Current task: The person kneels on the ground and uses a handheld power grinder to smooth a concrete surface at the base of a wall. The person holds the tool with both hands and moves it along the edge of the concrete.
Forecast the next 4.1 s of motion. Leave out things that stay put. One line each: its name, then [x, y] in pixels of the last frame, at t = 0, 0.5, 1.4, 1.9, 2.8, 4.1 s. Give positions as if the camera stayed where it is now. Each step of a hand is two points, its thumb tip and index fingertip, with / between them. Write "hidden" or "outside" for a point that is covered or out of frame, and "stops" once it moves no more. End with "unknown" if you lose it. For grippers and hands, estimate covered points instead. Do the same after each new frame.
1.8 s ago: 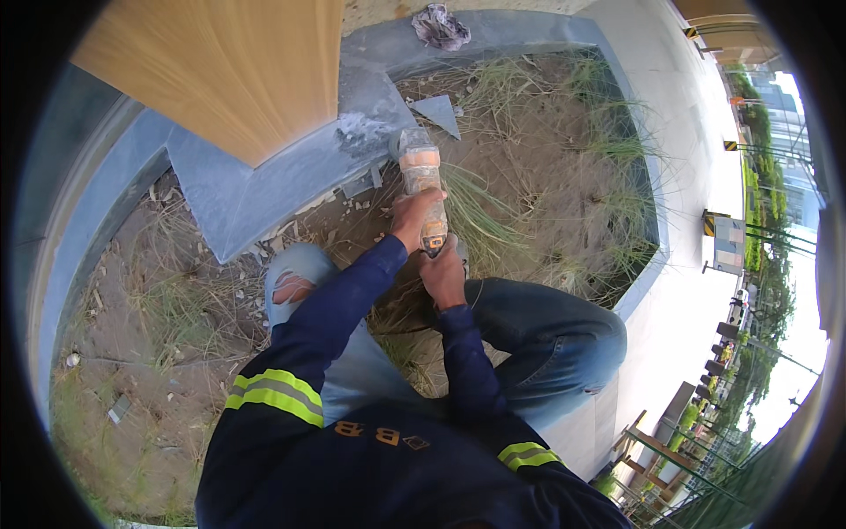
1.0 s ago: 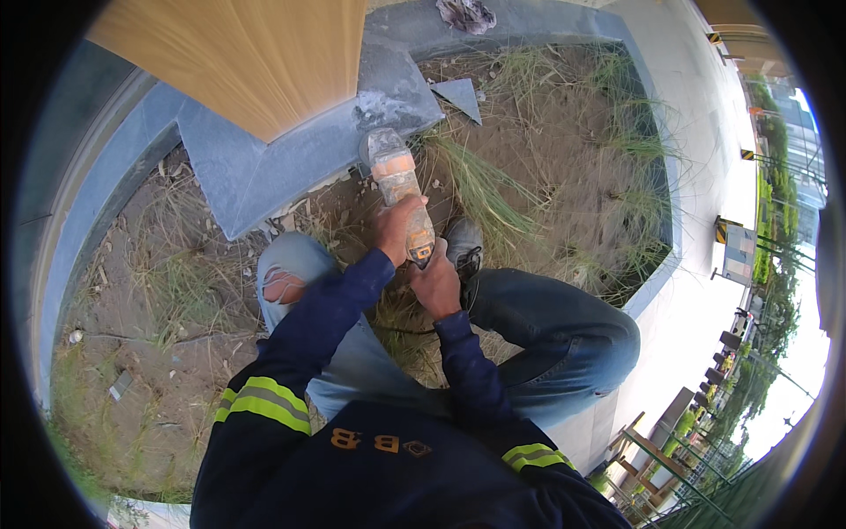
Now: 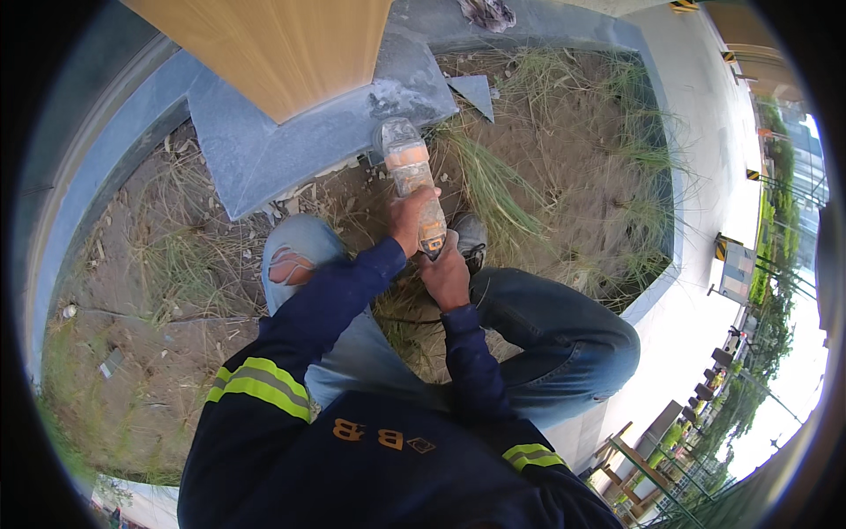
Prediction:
dusty orange angle grinder: [414, 180] [411, 181] [411, 189] [398, 194] [451, 172] [379, 322]
left hand: [439, 191]/[436, 192] [439, 192]/[435, 194] [433, 198]/[431, 200] [420, 202]/[418, 203] [465, 185]/[460, 182] [421, 357]/[393, 319]
right hand: [423, 254]/[447, 238] [423, 256]/[446, 240] [420, 260]/[442, 244] [413, 265]/[435, 247] [434, 243]/[461, 234] [539, 511]/[549, 499]

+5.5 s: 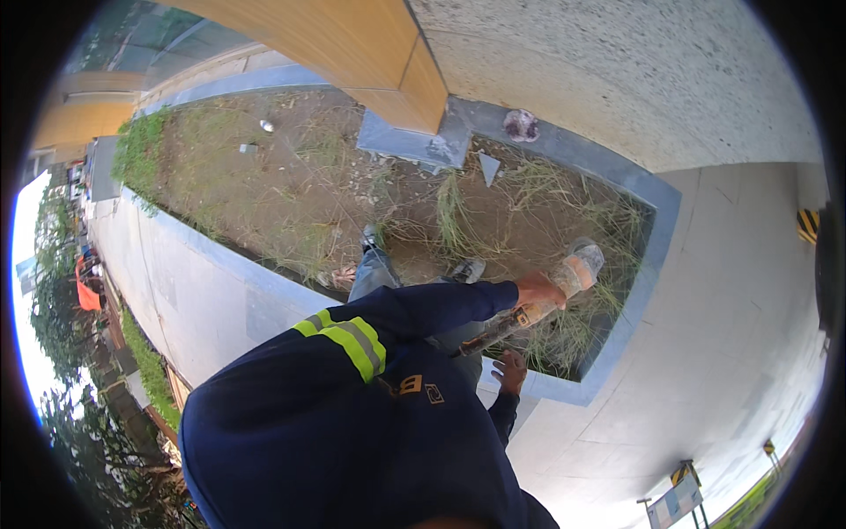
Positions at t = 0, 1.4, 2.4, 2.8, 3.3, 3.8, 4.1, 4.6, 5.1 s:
dusty orange angle grinder: [553, 288] [410, 212] [475, 165] [502, 152] [487, 165] [491, 171] [496, 170] [499, 171] [451, 180]
left hand: [558, 305]/[552, 297] [416, 215]/[418, 219] [489, 164]/[484, 167] [512, 139]/[509, 148] [486, 153]/[495, 162] [482, 303]/[470, 315] [513, 325]/[509, 340] [508, 251]/[505, 263] [456, 176]/[458, 178]
right hand: [505, 352]/[508, 350] [491, 307]/[492, 294] [565, 258]/[566, 259] [514, 153]/[510, 162] [489, 173]/[490, 168] [491, 170]/[488, 176] [492, 167]/[491, 173] [496, 175]/[497, 176] [453, 193]/[453, 184]

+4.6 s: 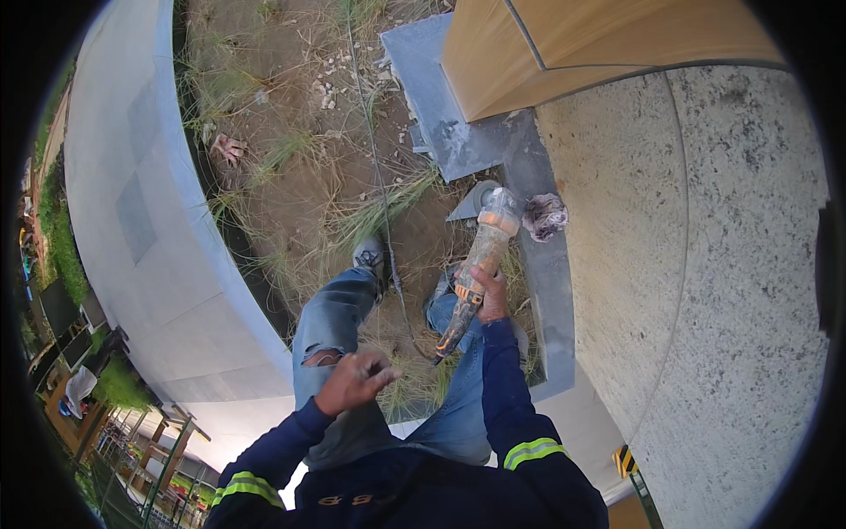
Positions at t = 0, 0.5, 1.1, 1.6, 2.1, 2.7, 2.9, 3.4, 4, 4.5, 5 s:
dusty orange angle grinder: [481, 262] [424, 198] [405, 120] [418, 113] [418, 113] [420, 122] [419, 129] [422, 130] [420, 116] [424, 115] [425, 144]
left hand: [397, 380]/[382, 378] [435, 205]/[432, 201] [416, 116]/[415, 116] [427, 109]/[424, 108] [427, 112]/[424, 113] [431, 122]/[427, 121] [429, 130]/[426, 128] [432, 131]/[429, 130] [430, 117]/[426, 114] [435, 117]/[431, 116] [439, 147]/[435, 145]
right hand: [474, 268]/[471, 259] [409, 218]/[421, 204] [390, 162]/[424, 144] [399, 154]/[430, 140] [402, 160]/[431, 143] [405, 167]/[433, 151] [403, 177]/[432, 160] [406, 177]/[435, 162] [402, 160]/[432, 145] [406, 160]/[434, 146] [408, 190]/[438, 176]

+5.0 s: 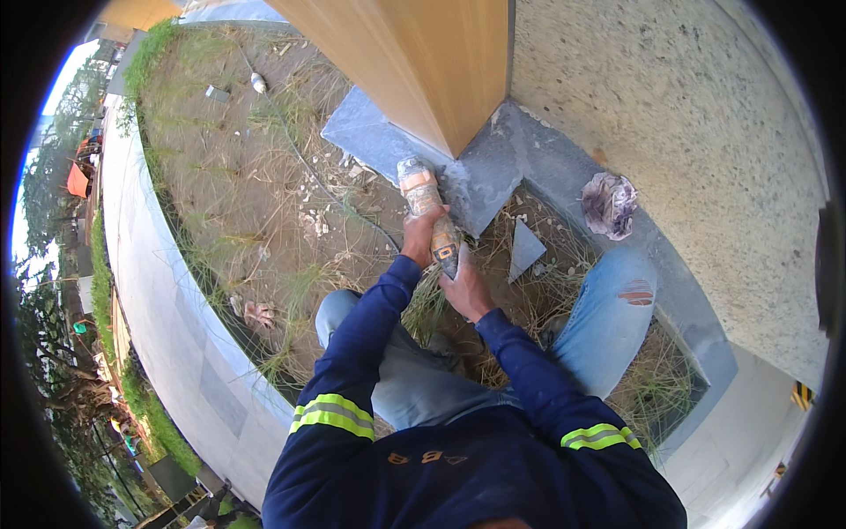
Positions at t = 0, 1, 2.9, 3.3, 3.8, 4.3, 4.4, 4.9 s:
dusty orange angle grinder: [428, 210] [442, 211] [451, 221] [444, 211] [449, 214] [441, 220] stops
left hand: [443, 204]/[441, 205] [455, 208]/[451, 207] [464, 220]/[463, 218] [459, 211]/[455, 209] [464, 214]/[462, 213] [457, 218]/[455, 217] stops
right hand: [441, 272]/[466, 237] [451, 273]/[474, 239] [464, 287]/[487, 251] [459, 281]/[483, 244] [463, 282]/[486, 245] [460, 288]/[481, 252] stops

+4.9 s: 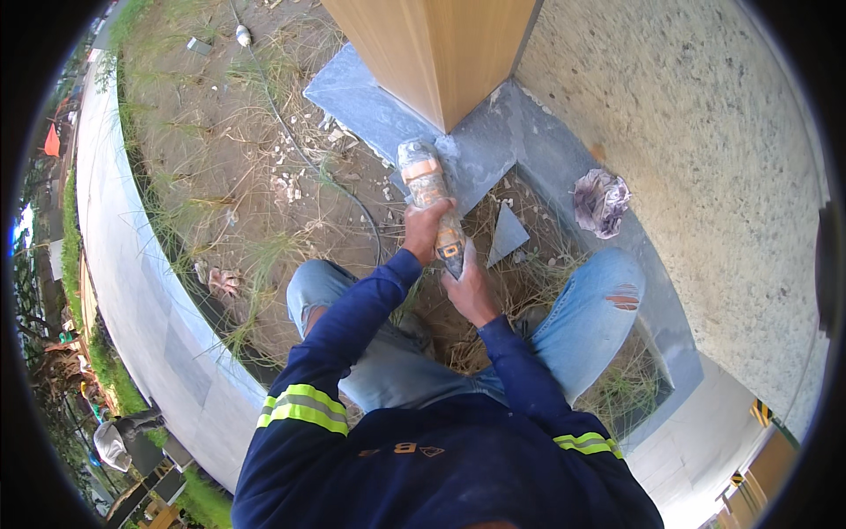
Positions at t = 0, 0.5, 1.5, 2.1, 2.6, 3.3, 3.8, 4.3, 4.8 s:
dusty orange angle grinder: [432, 200] [430, 198] [433, 199] [428, 215] [437, 208] [464, 211] [452, 207] [445, 202] [441, 204]
left hand: [449, 202]/[446, 199] [447, 200]/[445, 198] [449, 200]/[447, 198] [447, 216]/[444, 214] [454, 210]/[449, 205] [480, 219]/[472, 213] [465, 214]/[458, 205] [460, 212]/[455, 205] [458, 210]/[453, 203]
right hand: [444, 273]/[469, 237] [443, 271]/[468, 233] [446, 268]/[472, 231] [449, 290]/[471, 253] [451, 279]/[474, 242] [463, 287]/[489, 258] [458, 282]/[481, 251] stops

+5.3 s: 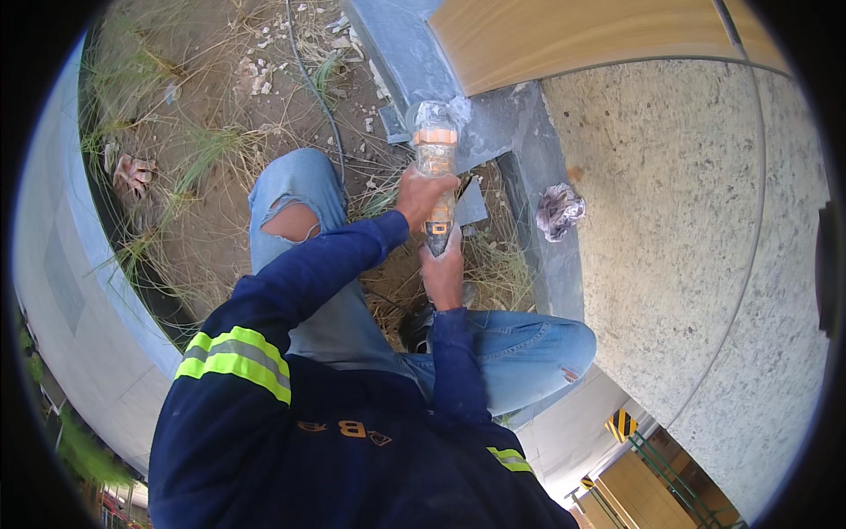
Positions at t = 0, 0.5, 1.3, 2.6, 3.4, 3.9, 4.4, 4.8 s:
dusty orange angle grinder: [436, 169] [438, 173] [430, 153] [424, 133] [439, 157] [436, 159] [436, 155] [448, 187]
left hand: [455, 182]/[449, 173] [457, 181]/[448, 174] [450, 160]/[442, 152] [447, 142]/[439, 135] [455, 167]/[448, 158] [454, 169]/[447, 158] [455, 165]/[448, 155] [466, 197]/[457, 185]
right hand: [423, 245]/[454, 221] [421, 247]/[451, 223] [419, 226]/[447, 202] [416, 208]/[445, 185] [421, 230]/[449, 209] [421, 232]/[453, 207] [422, 231]/[454, 205] [425, 254]/[456, 234]

